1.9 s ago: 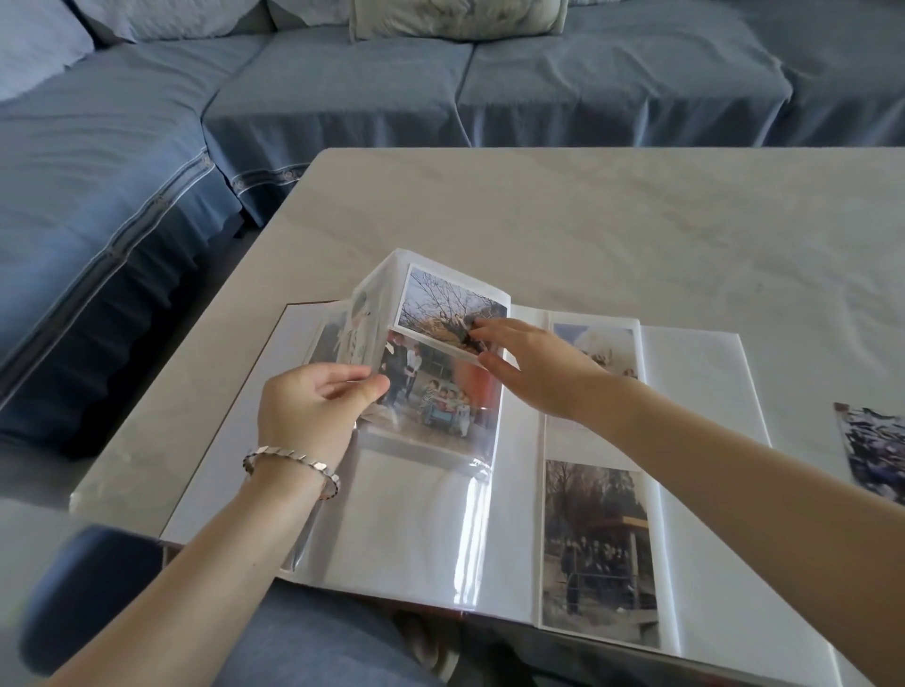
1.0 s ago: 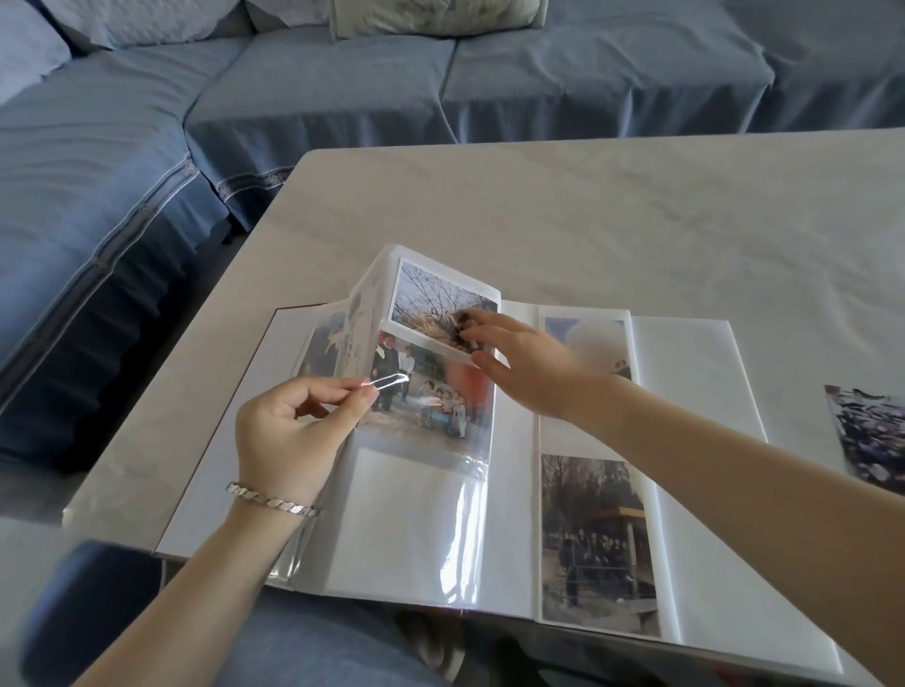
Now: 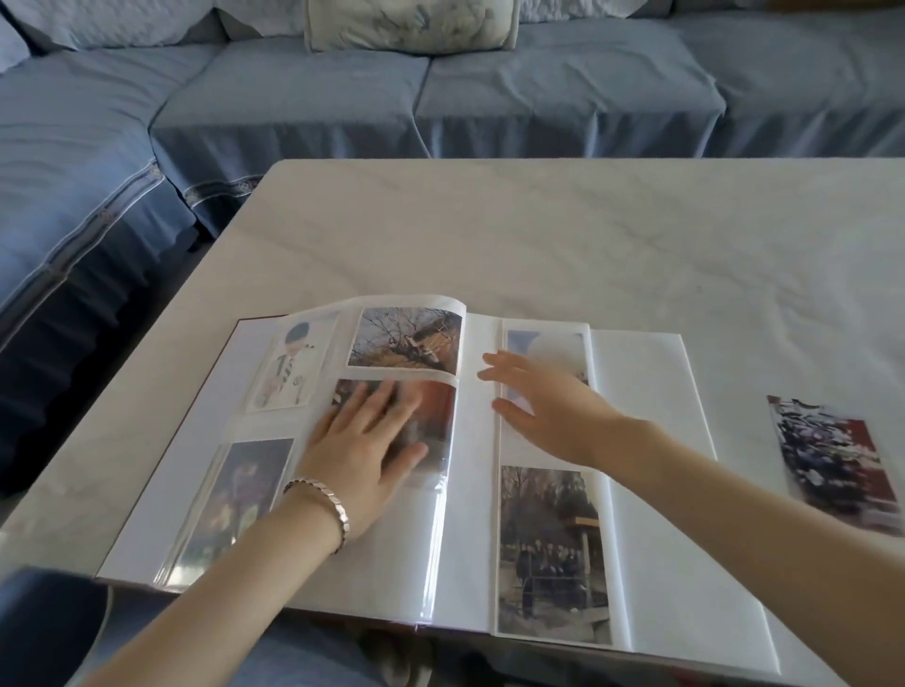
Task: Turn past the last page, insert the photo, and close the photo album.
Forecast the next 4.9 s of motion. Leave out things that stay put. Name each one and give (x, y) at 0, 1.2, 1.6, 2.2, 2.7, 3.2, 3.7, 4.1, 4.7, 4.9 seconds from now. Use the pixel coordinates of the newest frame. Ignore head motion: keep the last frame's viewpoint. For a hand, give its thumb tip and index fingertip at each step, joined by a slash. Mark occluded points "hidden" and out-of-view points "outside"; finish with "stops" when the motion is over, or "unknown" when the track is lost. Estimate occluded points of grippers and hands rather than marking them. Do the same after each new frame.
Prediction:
red group photo: (834, 462) (855, 462) (849, 464) (819, 427) (467, 472) (205, 463) (165, 488) (200, 541) (278, 560) (278, 562)
left hand: (421, 435)/(415, 375) (559, 468)/(565, 432) (559, 459)/(564, 430) (592, 430)/(578, 386) (397, 451)/(385, 401) (181, 467)/(150, 413) (153, 492)/(118, 445) (201, 534)/(194, 485) (279, 539)/(269, 539) (288, 510)/(268, 529)
right hand: (490, 395)/(469, 366) (777, 466)/(872, 456) (775, 473)/(862, 459) (758, 404)/(772, 386) (484, 400)/(456, 379) (401, 450)/(388, 392) (401, 454)/(389, 395) (400, 449)/(387, 400) stops

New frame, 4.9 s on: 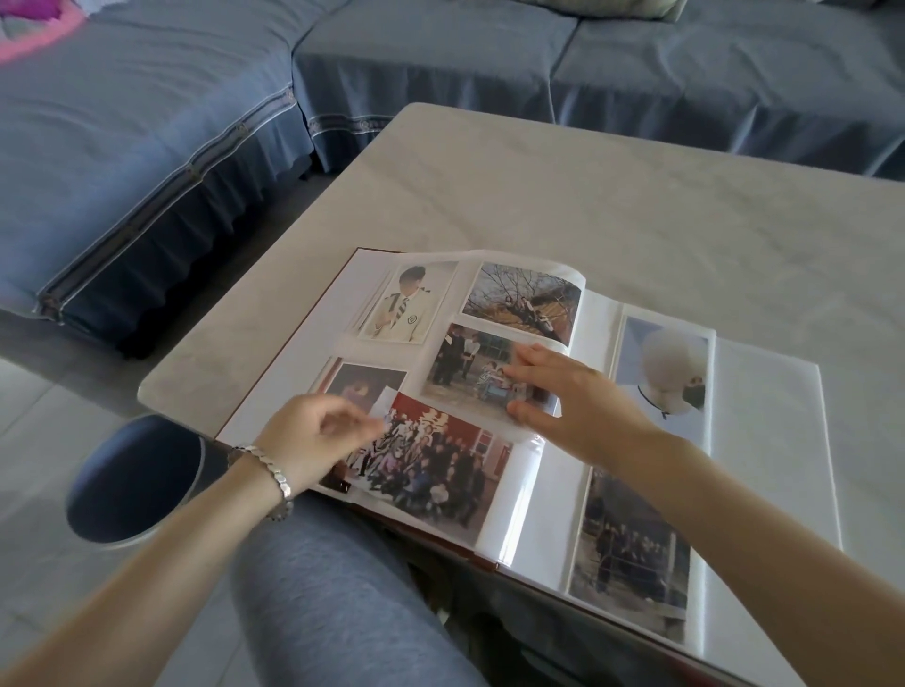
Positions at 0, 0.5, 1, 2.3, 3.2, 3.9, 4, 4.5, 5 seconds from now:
brown photo album: (549, 428) (549, 428) (552, 425) (550, 426) (552, 426) (552, 425) (552, 426) (535, 434) (568, 439)
red group photo: (427, 463) (448, 466) (443, 465) (448, 469) (451, 470) stops
left hand: (388, 429)/(368, 440) (391, 421)/(390, 421) (414, 426)/(390, 407) (408, 450)/(389, 424) (396, 450)/(379, 453) (402, 440)/(371, 455) (390, 446)/(370, 455) (631, 466)/(604, 414) (842, 511)/(865, 511)
right hand: (502, 401)/(493, 355) (504, 401)/(493, 356) (511, 388)/(496, 355) (516, 390)/(502, 355) (513, 387)/(502, 351) (514, 385)/(502, 351) (515, 391)/(506, 350) (690, 479)/(683, 440) (737, 416)/(806, 359)

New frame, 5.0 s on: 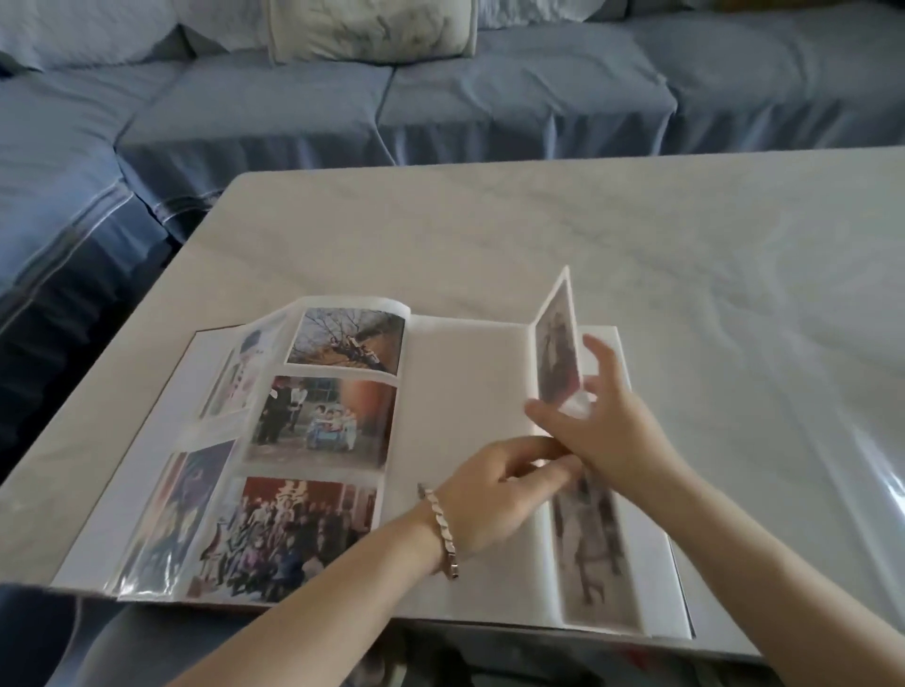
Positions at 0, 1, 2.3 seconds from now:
brown photo album: (393, 465) (406, 452) (517, 446)
left hand: (584, 459)/(601, 453) (188, 471)/(103, 478) (576, 412)/(609, 356)
right hand: (518, 399)/(572, 331) (272, 497)/(273, 435) (645, 232)/(528, 311)

